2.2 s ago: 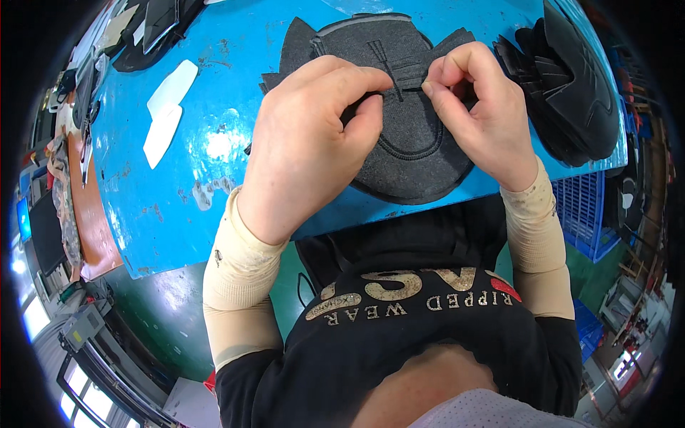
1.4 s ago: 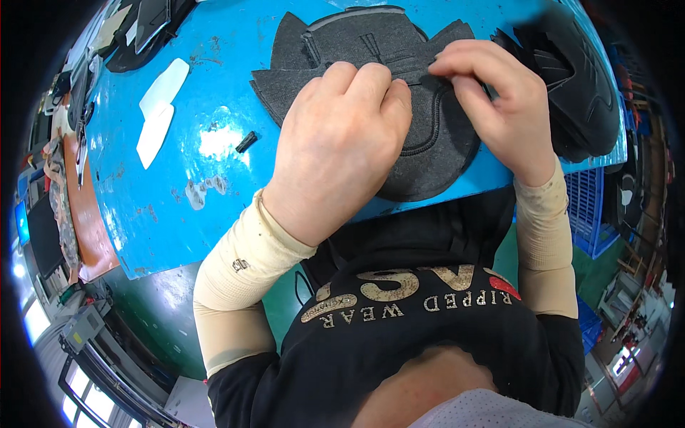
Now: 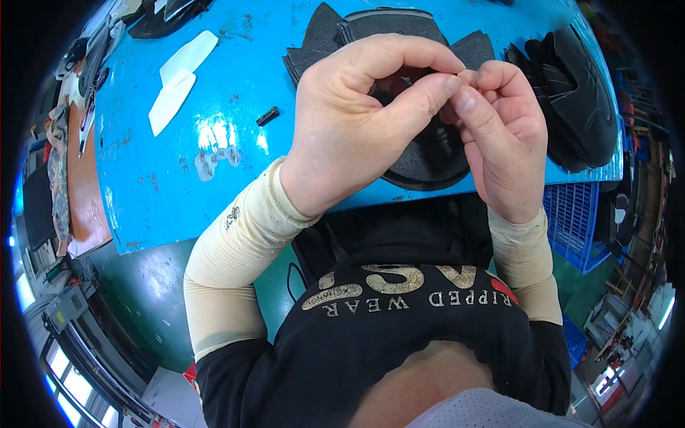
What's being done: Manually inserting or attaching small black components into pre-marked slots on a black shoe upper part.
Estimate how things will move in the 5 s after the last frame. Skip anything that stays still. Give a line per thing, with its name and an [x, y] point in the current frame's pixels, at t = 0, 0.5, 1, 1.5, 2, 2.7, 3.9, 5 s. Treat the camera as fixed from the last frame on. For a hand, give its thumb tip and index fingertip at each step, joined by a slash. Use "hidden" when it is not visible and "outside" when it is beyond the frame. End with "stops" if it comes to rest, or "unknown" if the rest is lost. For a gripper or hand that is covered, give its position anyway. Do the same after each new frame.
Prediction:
bunch of small black strips: [268, 116] hidden hidden hidden hidden [257, 114] [398, 82] hidden
left hand: [444, 83]/[449, 62] [372, 91]/[381, 77] [367, 104]/[383, 91] [334, 104]/[367, 79] [304, 91]/[306, 75] [251, 118]/[247, 103] [359, 89]/[375, 66] [383, 88]/[401, 75]
right hand: [470, 97]/[475, 69] [427, 84]/[434, 78] [434, 88]/[416, 71] [383, 103]/[392, 111] [392, 137]/[392, 126] [443, 148]/[434, 137] [403, 99]/[421, 90] [451, 76]/[467, 65]

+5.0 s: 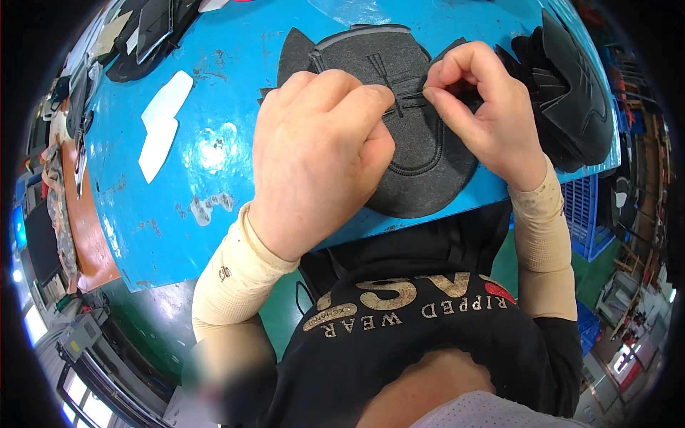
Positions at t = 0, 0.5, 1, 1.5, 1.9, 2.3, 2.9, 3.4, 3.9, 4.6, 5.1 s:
bunch of small black strips: hidden hidden hidden [402, 76] [410, 82] [403, 91] hidden hidden hidden [394, 70] hidden
thin black strip: hidden hidden hidden hidden hidden [425, 97] [407, 84] [411, 81] [406, 81] hidden hidden
left hand: [361, 118]/[378, 102] [371, 123]/[395, 103] [376, 123]/[402, 97] [392, 98]/[396, 65] [398, 103]/[400, 69] [389, 104]/[392, 66] [364, 100]/[379, 82] [376, 114]/[401, 88] [377, 96]/[392, 71] [393, 86]/[392, 63] [335, 97]/[341, 83]
right hand: [432, 91]/[447, 78] [428, 92]/[444, 81] [453, 101]/[429, 88] [424, 97]/[423, 68] [427, 105]/[435, 81] [453, 101]/[463, 86] [432, 80]/[442, 73] [439, 75]/[423, 66] [443, 77]/[431, 64] [427, 86]/[432, 53] [402, 80]/[408, 61]

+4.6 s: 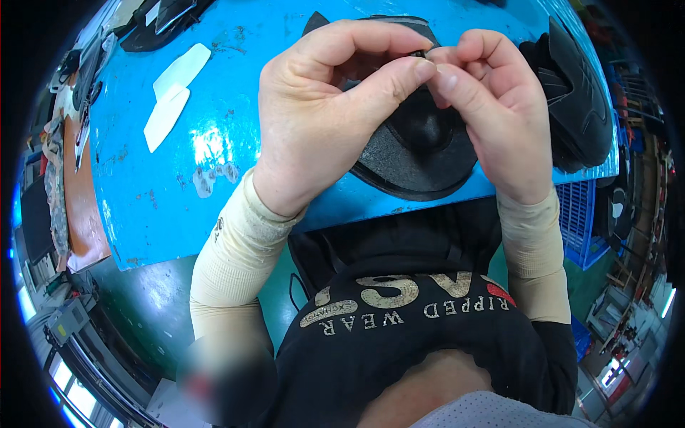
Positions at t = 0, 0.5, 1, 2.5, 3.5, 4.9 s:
bunch of small black strips: [420, 55] hidden hidden [413, 54] [368, 77] hidden
left hand: [418, 68]/[419, 47] [356, 78]/[364, 66] [362, 88]/[376, 74] [415, 68]/[419, 41] [364, 77]/[368, 63] [361, 112]/[381, 100]
right hand: [447, 73]/[454, 45] [420, 71]/[428, 52] [411, 73]/[416, 56] [438, 75]/[441, 51] [419, 85]/[433, 79] [465, 94]/[434, 82]

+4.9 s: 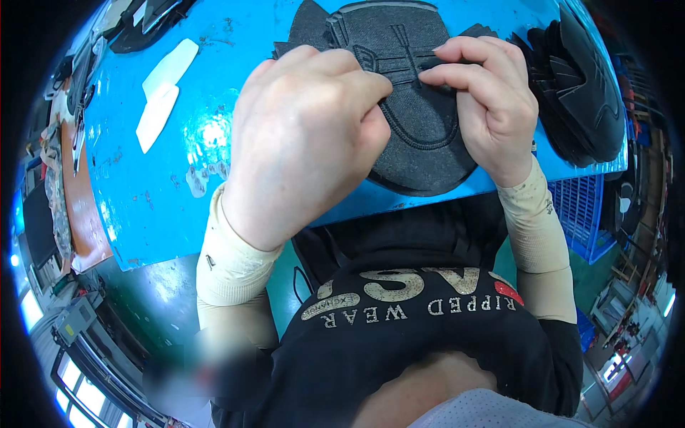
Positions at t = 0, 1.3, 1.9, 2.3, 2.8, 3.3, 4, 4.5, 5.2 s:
black shoe upper piece: [402, 96] [383, 84] [590, 79] stops
smartphone: [161, 11] [161, 11] [161, 11] [161, 11] [161, 11] [161, 11] outside outside [157, 9]
left hand: [354, 102]/[376, 89] [289, 19]/[303, 4] [271, 19]/[272, 2] [310, 27]/[309, 9] [361, 35]/[360, 12] [356, 22]/[356, 12] outside outside/[133, 3] [428, 37]/[429, 16]
right hand: [468, 80]/[434, 68] [462, 70]/[476, 52] unknown

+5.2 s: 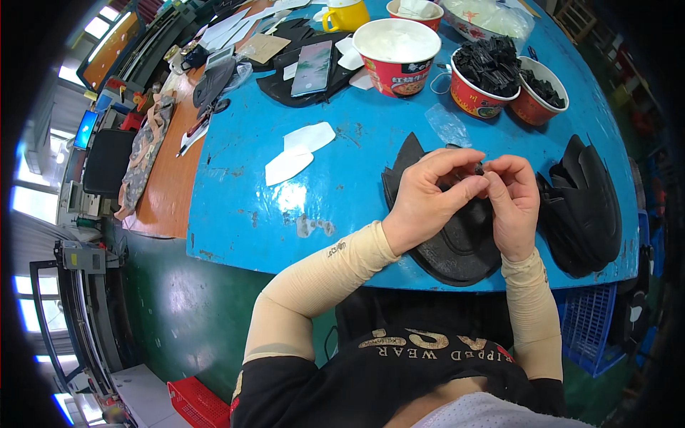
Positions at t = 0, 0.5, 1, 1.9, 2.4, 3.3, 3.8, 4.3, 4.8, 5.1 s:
bunch of small black strips: [478, 169] [472, 177] [478, 181] hidden hidden hidden hidden hidden [469, 192] [469, 193]
thin black strip: hidden hidden hidden [484, 208] [473, 205] [457, 204] [461, 205] hidden hidden hidden
left hand: [479, 182]/[483, 167] [469, 186]/[473, 173] [475, 192]/[480, 175] [440, 184]/[450, 172] [443, 184]/[450, 174] [429, 200]/[445, 191] [428, 224]/[447, 206] [432, 216]/[444, 204] [461, 195]/[467, 179] [461, 202]/[465, 184]
right hand: [490, 178]/[489, 165] [479, 188]/[485, 179] [488, 195]/[490, 188] [500, 209]/[511, 209] [487, 209]/[497, 209] [476, 207]/[481, 205] [486, 204]/[473, 198] [480, 214]/[470, 206] [479, 210]/[487, 191] [475, 208]/[480, 194]

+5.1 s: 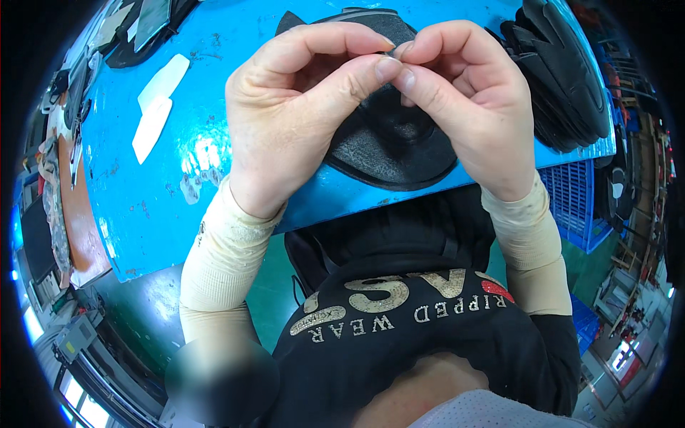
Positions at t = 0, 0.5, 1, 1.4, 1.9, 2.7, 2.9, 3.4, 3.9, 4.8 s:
bunch of small black strips: [390, 53] [373, 47] hidden hidden hidden hidden [403, 34] [396, 42] hidden hidden
left hand: [379, 70]/[377, 41] [355, 56]/[354, 29] [350, 63]/[369, 46] [364, 81]/[395, 62] [363, 76]/[390, 59] [395, 51]/[397, 25] [379, 50]/[376, 26] [386, 45]/[375, 20] [340, 61]/[353, 43] [336, 104]/[361, 77]
right hand: [406, 75]/[409, 52] [436, 31]/[458, 22] [428, 60]/[439, 55] [431, 63]/[428, 54] [447, 63]/[425, 53] [425, 50]/[429, 21] [417, 59]/[420, 31] [433, 57]/[438, 46] [420, 45]/[436, 36] [401, 67]/[408, 63]

